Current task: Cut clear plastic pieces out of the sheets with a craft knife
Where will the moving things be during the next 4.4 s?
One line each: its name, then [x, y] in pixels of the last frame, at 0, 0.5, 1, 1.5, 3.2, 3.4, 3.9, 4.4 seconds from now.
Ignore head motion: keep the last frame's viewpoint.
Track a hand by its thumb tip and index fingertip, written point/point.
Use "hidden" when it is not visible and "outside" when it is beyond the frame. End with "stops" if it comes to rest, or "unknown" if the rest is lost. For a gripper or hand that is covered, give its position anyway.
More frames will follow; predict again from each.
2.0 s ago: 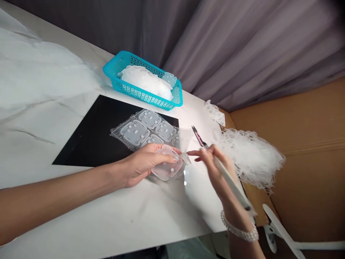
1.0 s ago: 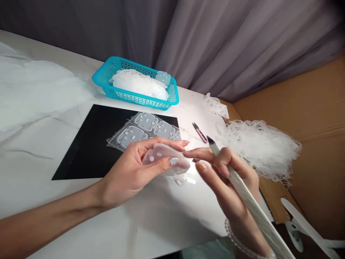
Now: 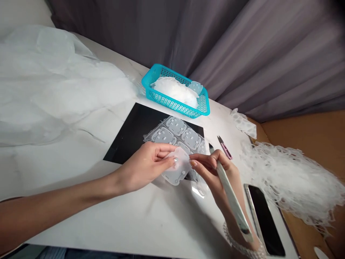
white-handled craft knife: [231, 193] [215, 191] [212, 188] [214, 191] [239, 157] [236, 183] [214, 190] [213, 191]
pink thread snips: [225, 147] [225, 147] [225, 147] [225, 147] [230, 142] [204, 153] [191, 169] [189, 169]
clear plastic piece: [176, 165] [167, 162] [163, 167] [164, 165] [159, 148] [161, 150] [161, 158] [161, 160]
left hand: [182, 159]/[188, 156] [175, 150]/[178, 149] [173, 156]/[176, 144] [178, 157]/[177, 137] [180, 156]/[176, 157] [181, 159]/[180, 159] [183, 163]/[182, 167] [184, 162]/[182, 169]
right hand: [192, 160]/[213, 169] [178, 162]/[199, 168] [180, 160]/[198, 162] [182, 161]/[205, 165] [227, 146]/[239, 145] [209, 156]/[226, 166] [194, 172]/[213, 188] [192, 173]/[212, 187]

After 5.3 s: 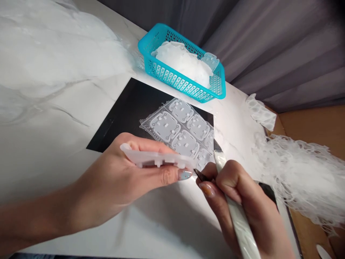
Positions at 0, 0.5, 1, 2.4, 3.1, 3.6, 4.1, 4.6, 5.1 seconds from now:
white-handled craft knife: [236, 212] [241, 149] [231, 144] [229, 233] [241, 257] [237, 249] [251, 257] [244, 182] [238, 156]
pink thread snips: [203, 177] [243, 138] hidden [240, 149] stops
clear plastic piece: [159, 158] [161, 144] [147, 141] [166, 157] [168, 172] [166, 169] [166, 157] [171, 141] [173, 141]
left hand: [188, 168]/[185, 173] [186, 155]/[185, 147] [170, 154]/[167, 153] [186, 167]/[194, 155] [188, 180]/[201, 168] [187, 180]/[193, 169] [186, 169]/[191, 163] [169, 136]/[183, 139] [154, 110]/[181, 137]
right hand: [203, 178]/[229, 206] [241, 136]/[246, 140] [241, 141]/[242, 136] [205, 175]/[198, 170] [198, 181]/[191, 187] [204, 179]/[197, 183] [195, 166]/[188, 175] [212, 136]/[204, 162] [195, 129]/[188, 135]

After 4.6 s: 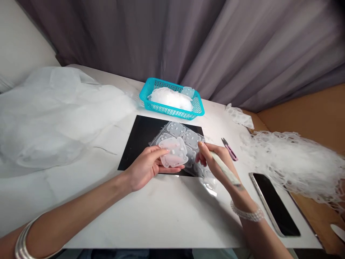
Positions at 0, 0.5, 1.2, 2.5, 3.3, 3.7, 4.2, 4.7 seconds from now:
white-handled craft knife: [223, 167] [213, 151] [221, 118] [255, 184] [207, 145] [196, 144] [192, 143] [189, 156]
clear molded plastic sheet: [183, 140] [183, 140] [180, 151] [166, 156] [159, 156] [155, 159] stops
clear plastic piece: [173, 152] [174, 152] [190, 117] hidden hidden hidden hidden hidden
left hand: [171, 149]/[180, 149] [158, 135]/[179, 148] [157, 131]/[156, 140] [135, 155]/[133, 151] [181, 157]/[183, 146] [171, 159]/[178, 148] [169, 158]/[173, 145] [167, 155]/[173, 144]
right hand: [196, 143]/[198, 162] [185, 141]/[182, 146] [199, 107]/[198, 112] [215, 152]/[200, 151] [186, 135]/[186, 140] [177, 136]/[177, 144] [175, 135]/[175, 141] [176, 142]/[176, 148]

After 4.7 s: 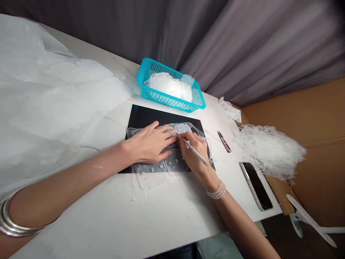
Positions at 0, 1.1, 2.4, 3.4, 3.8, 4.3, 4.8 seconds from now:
white-handled craft knife: [195, 152] [270, 139] [230, 142] [267, 154] [265, 154] [261, 153] [259, 151]
clear molded plastic sheet: [162, 158] [175, 153] [211, 160] stops
clear plastic piece: hidden [229, 127] [190, 114] [201, 123] [201, 125] [200, 121] [179, 24]
left hand: [172, 151]/[176, 139] [170, 147]/[182, 137] [195, 105]/[197, 101] [186, 96]/[204, 106] [187, 97]/[203, 107] [190, 95]/[203, 104] [184, 51]/outside
right hand: [181, 137]/[180, 143] [250, 125]/[242, 122] [222, 124]/[231, 133] [254, 124]/[249, 138] [253, 127]/[249, 138] [250, 126]/[245, 138] [251, 126]/[243, 135]

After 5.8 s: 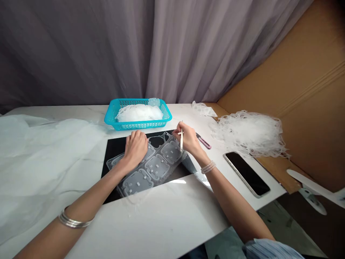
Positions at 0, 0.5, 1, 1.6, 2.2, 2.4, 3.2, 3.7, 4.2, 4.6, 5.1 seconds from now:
white-handled craft knife: [182, 139] [188, 150] [184, 158] [181, 175] [183, 162] [238, 135] [200, 133] [192, 148] [220, 139] [209, 147] [226, 144]
clear molded plastic sheet: [148, 165] [141, 162] [141, 162] [141, 162] [136, 162] [137, 163] [140, 170] stops
clear plastic piece: hidden hidden hidden hidden [165, 146] [208, 130] [158, 136] [146, 142] [149, 141] [163, 137] [152, 148]
left hand: [147, 138]/[147, 139] [160, 166]/[166, 159] [160, 167]/[167, 161] [160, 168]/[165, 161] [156, 168]/[162, 159] [156, 169]/[163, 159] [148, 138]/[157, 137] [132, 126]/[158, 131] [124, 122]/[155, 126] [133, 132]/[154, 134] [131, 130]/[154, 131]
right hand: [175, 134]/[180, 133] [169, 144]/[166, 143] [165, 155]/[163, 158] [166, 163]/[163, 166] [168, 152]/[161, 149] [219, 127]/[217, 125] [181, 121]/[179, 115] [188, 122]/[154, 132] [199, 117]/[199, 134] [172, 134]/[191, 142] [210, 119]/[206, 132]

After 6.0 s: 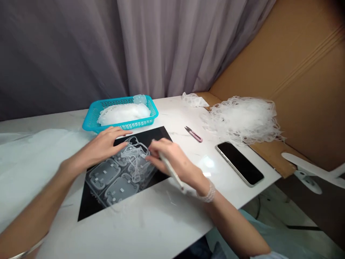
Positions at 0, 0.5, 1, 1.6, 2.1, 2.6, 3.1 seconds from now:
white-handled craft knife: [170, 170] [186, 153] [201, 137] [164, 161] [166, 174] [161, 186] [164, 183]
clear molded plastic sheet: [120, 175] [122, 175] [136, 162] [130, 160] stops
left hand: [130, 143]/[134, 132] [138, 133]/[139, 134] [142, 156]/[150, 145] [140, 180]/[143, 170] stops
right hand: [148, 157]/[156, 161] [168, 146]/[173, 147] [180, 124]/[177, 124] [140, 164]/[142, 165] [142, 169]/[140, 175] [142, 168]/[136, 164] [142, 169]/[140, 161]

